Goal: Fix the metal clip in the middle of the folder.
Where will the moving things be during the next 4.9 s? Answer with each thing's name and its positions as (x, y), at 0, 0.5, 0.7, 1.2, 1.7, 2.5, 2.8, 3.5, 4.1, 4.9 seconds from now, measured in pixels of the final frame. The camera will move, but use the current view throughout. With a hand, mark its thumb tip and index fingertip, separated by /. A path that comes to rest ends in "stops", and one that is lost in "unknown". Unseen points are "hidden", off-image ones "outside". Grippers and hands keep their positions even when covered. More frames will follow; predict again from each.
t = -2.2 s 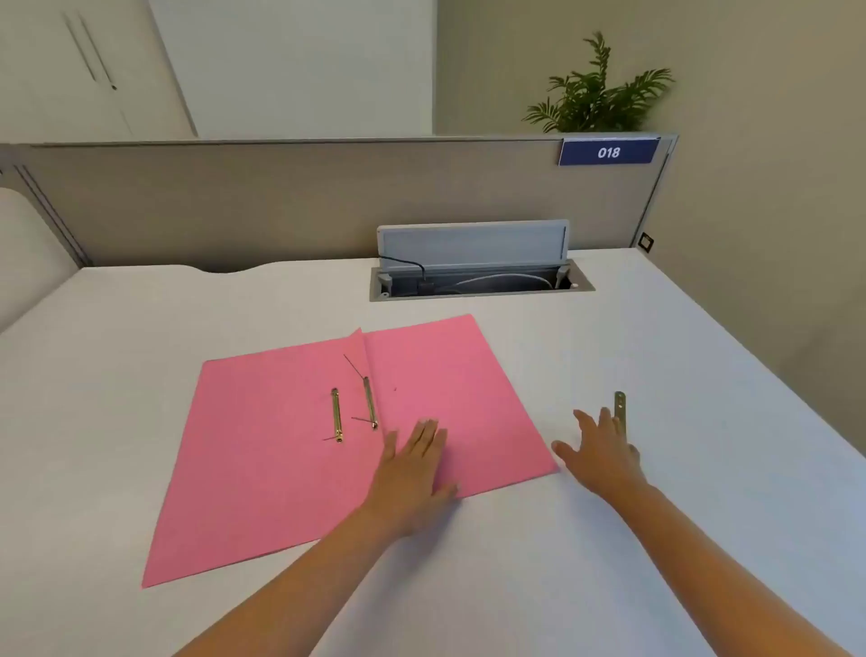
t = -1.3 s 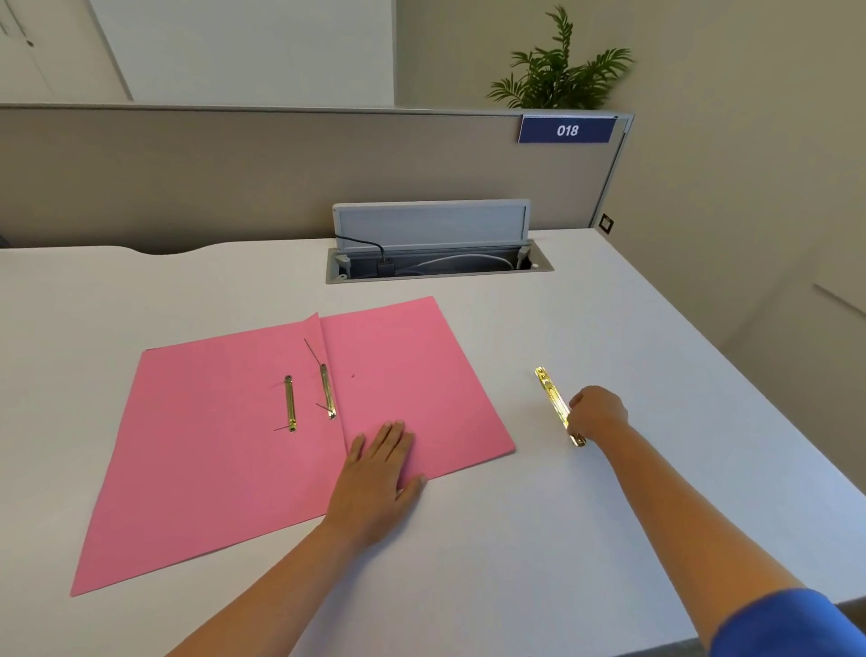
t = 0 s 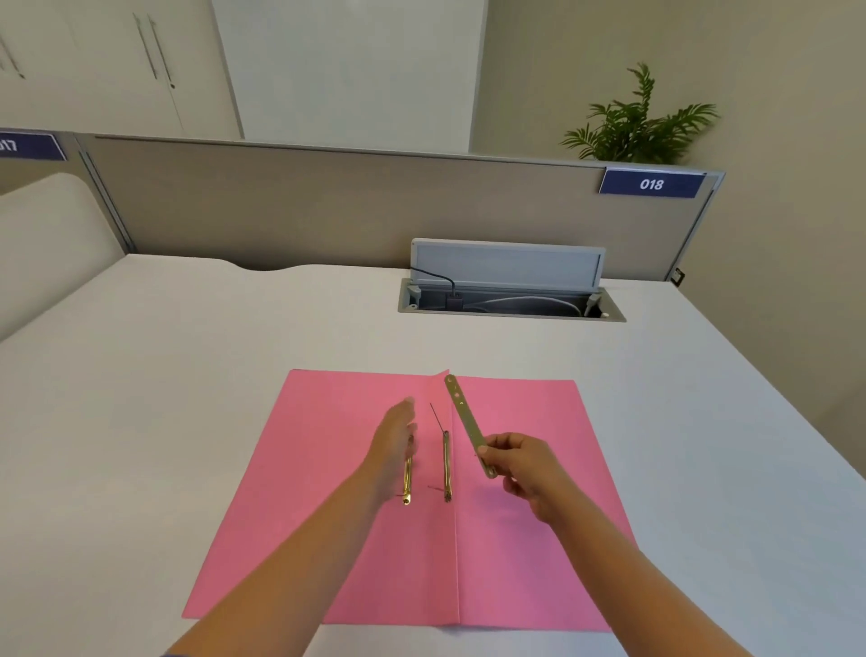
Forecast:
gold metal clip bar: (471, 425) (454, 429) (454, 431) (454, 433) (454, 434) (441, 433) (441, 435) (443, 441) (447, 459) (453, 472)
left hand: (415, 401)/(416, 405) (411, 392)/(442, 410) (411, 394)/(442, 410) (415, 393)/(443, 408) (425, 393)/(446, 407) (438, 436)/(439, 417) (438, 438)/(440, 419) (443, 445)/(445, 425) (446, 463)/(450, 440) (439, 475)/(455, 464)
right hand: (479, 455)/(478, 449) (460, 452)/(459, 448) (458, 453)/(459, 449) (459, 457)/(458, 451) (459, 459)/(459, 452) (434, 498)/(425, 489) (440, 480)/(432, 491) (447, 477)/(439, 493) (451, 482)/(445, 485) (454, 484)/(461, 492)

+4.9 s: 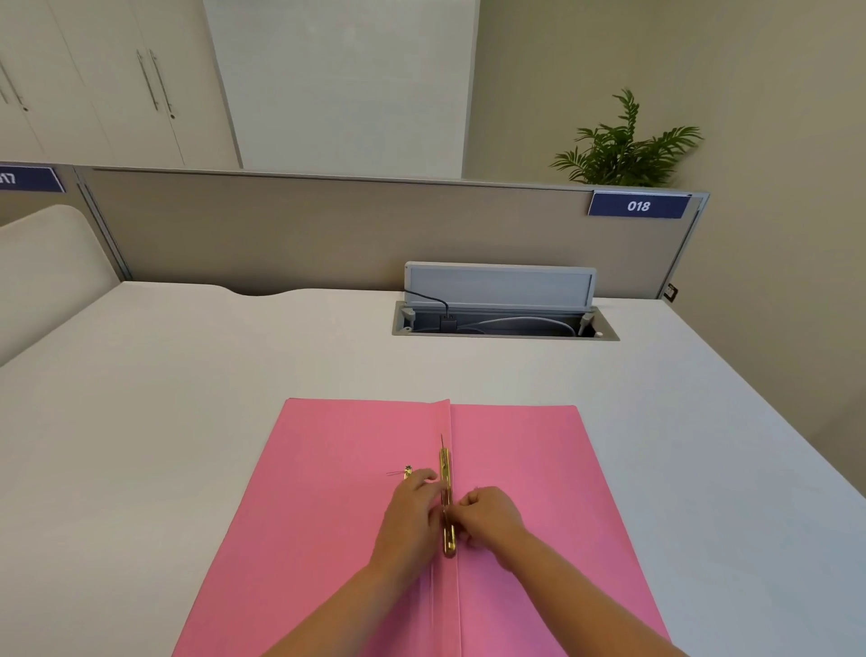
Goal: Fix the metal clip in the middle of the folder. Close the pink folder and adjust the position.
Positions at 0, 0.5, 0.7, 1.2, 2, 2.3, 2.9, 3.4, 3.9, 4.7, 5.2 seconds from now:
left hand: (433, 506)/(450, 494) (445, 516)/(457, 487) (445, 517)/(456, 489) (443, 514)/(456, 492) (443, 516)/(457, 494) (443, 517)/(457, 493) (440, 514)/(454, 497) (447, 525)/(454, 486) (446, 522)/(453, 485) (445, 525)/(453, 485) (406, 491)/(413, 452)
right hand: (449, 515)/(456, 524) (457, 520)/(462, 531) (464, 474)/(462, 460) (452, 456)/(452, 456) (449, 446)/(446, 450) (451, 449)/(453, 450) (454, 535)/(454, 532) (467, 544)/(453, 542) (462, 537)/(451, 529) (457, 593)/(445, 571) (470, 602)/(491, 508)

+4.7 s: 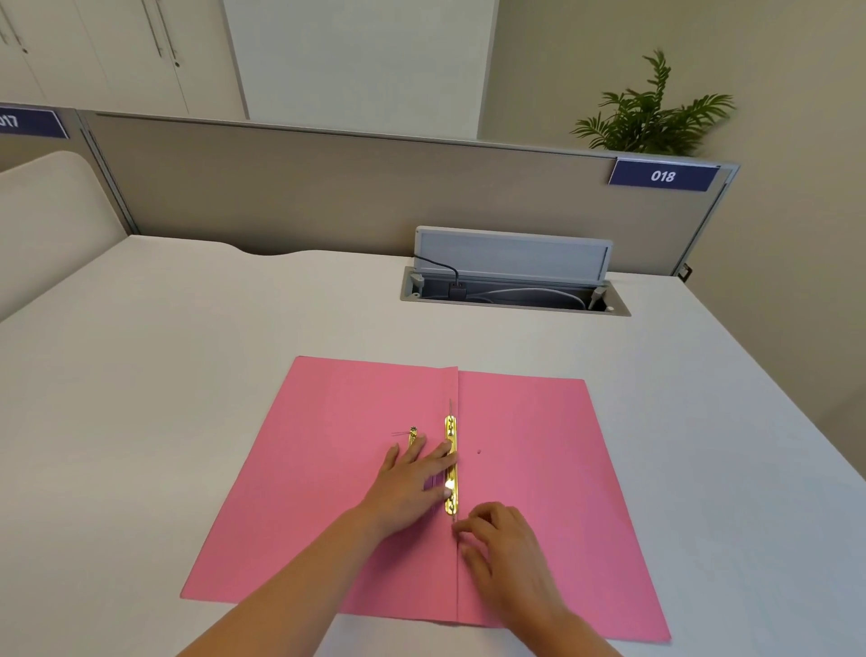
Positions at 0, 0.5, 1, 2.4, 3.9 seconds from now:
pink paper folder: (444, 477) (444, 477) (436, 444) (532, 453) (392, 355)
left hand: (448, 486)/(457, 448) (411, 451)/(419, 414) (274, 447)/(240, 450) (438, 469)/(429, 469) (322, 370)/(326, 370)
right hand: (457, 548)/(446, 527) (469, 557)/(494, 471) (464, 527)/(489, 451) (620, 488)/(603, 495) (482, 401)/(478, 396)

